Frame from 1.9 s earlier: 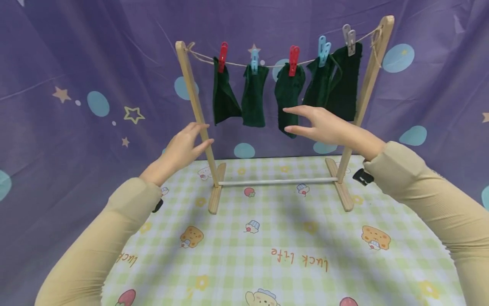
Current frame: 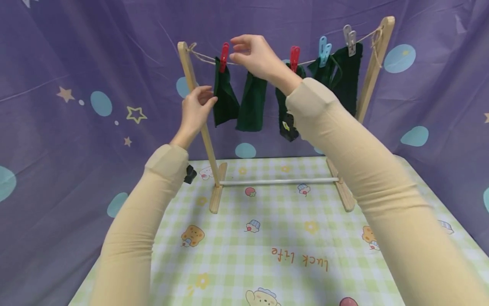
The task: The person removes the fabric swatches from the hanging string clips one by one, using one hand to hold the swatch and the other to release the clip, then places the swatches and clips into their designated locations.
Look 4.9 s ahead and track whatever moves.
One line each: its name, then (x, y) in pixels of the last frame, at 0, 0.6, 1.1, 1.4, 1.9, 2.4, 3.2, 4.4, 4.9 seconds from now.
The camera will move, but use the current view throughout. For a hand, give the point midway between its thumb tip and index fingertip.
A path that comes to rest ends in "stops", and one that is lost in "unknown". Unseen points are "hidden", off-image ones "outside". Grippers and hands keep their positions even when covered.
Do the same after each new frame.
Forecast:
dark green fabric swatch: (225, 99) (226, 98) (225, 101) (223, 104) (220, 101) (220, 97) (214, 122) (199, 152) (195, 169)
red clothespin: (224, 58) (224, 57) (223, 62) (222, 65) (223, 62) (227, 52) (231, 44) (260, 80) (279, 106)
left hand: (209, 92) (211, 94) (210, 96) (208, 98) (204, 95) (203, 91) (204, 102) (193, 132) (186, 151)
right hand: (224, 48) (221, 46) (219, 49) (217, 55) (219, 54) (225, 42) (232, 34) (261, 72) (280, 100)

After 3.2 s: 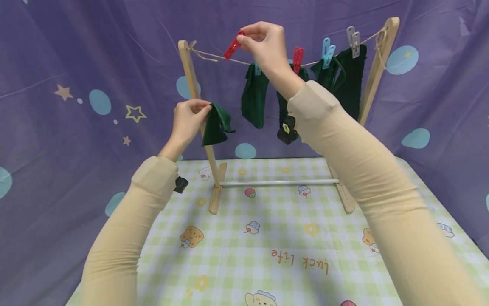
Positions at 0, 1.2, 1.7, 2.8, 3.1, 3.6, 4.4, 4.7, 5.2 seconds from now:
dark green fabric swatch: (216, 125) (201, 155) (197, 173) (176, 206) (171, 211) (166, 217) (162, 223) (161, 225) (162, 228)
red clothespin: (233, 47) (262, 83) (282, 109) (318, 167) (321, 176) (323, 185) (324, 190) stops
left hand: (205, 105) (195, 135) (188, 154) (169, 187) (166, 192) (164, 199) (159, 208) (157, 210) (155, 216)
right hand: (233, 36) (263, 75) (283, 103) (319, 162) (321, 171) (323, 181) (324, 188) (324, 190) (326, 192)

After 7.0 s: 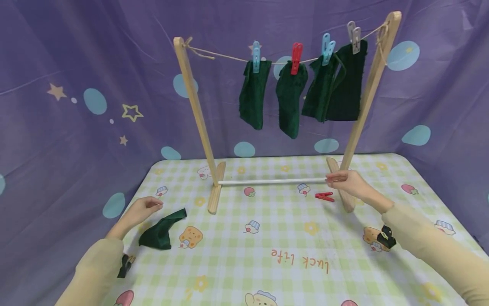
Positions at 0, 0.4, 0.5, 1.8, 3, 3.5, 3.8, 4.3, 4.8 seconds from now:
left hand: (157, 205) (167, 191) (170, 187) (216, 138) (235, 90) (236, 90) (238, 90) (237, 92) (234, 91)
right hand: (322, 179) (317, 165) (315, 161) (292, 111) (265, 60) (258, 50) (253, 49) (250, 46) (251, 51)

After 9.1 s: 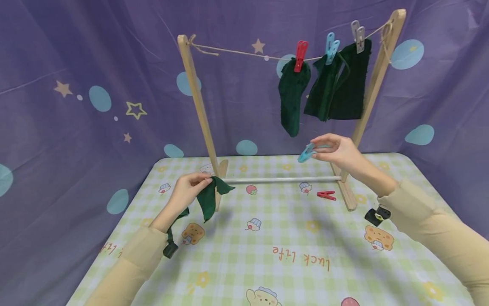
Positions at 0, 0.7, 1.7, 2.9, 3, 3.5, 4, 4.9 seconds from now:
dark green fabric swatch: (209, 196) (198, 216) (195, 235) (189, 236) stops
light blue clothespin: (306, 153) (315, 183) (322, 200) (327, 206) (327, 206) stops
left hand: (206, 178) (196, 198) (194, 216) (183, 219) (182, 218) (181, 219) (182, 215) (215, 182)
right hand: (305, 150) (315, 179) (324, 198) (329, 204) (329, 204) (329, 206) (330, 202) (325, 161)

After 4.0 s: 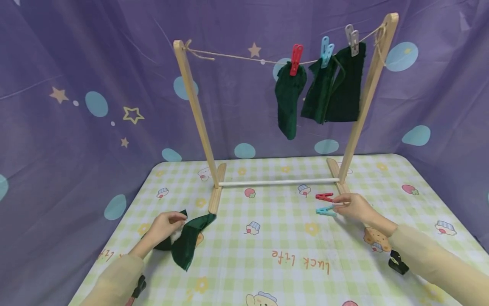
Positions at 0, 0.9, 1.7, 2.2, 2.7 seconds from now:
left hand: (180, 219) (213, 186) (233, 147) (244, 125) (256, 106)
right hand: (329, 204) (323, 163) (319, 118) (317, 88) (312, 64)

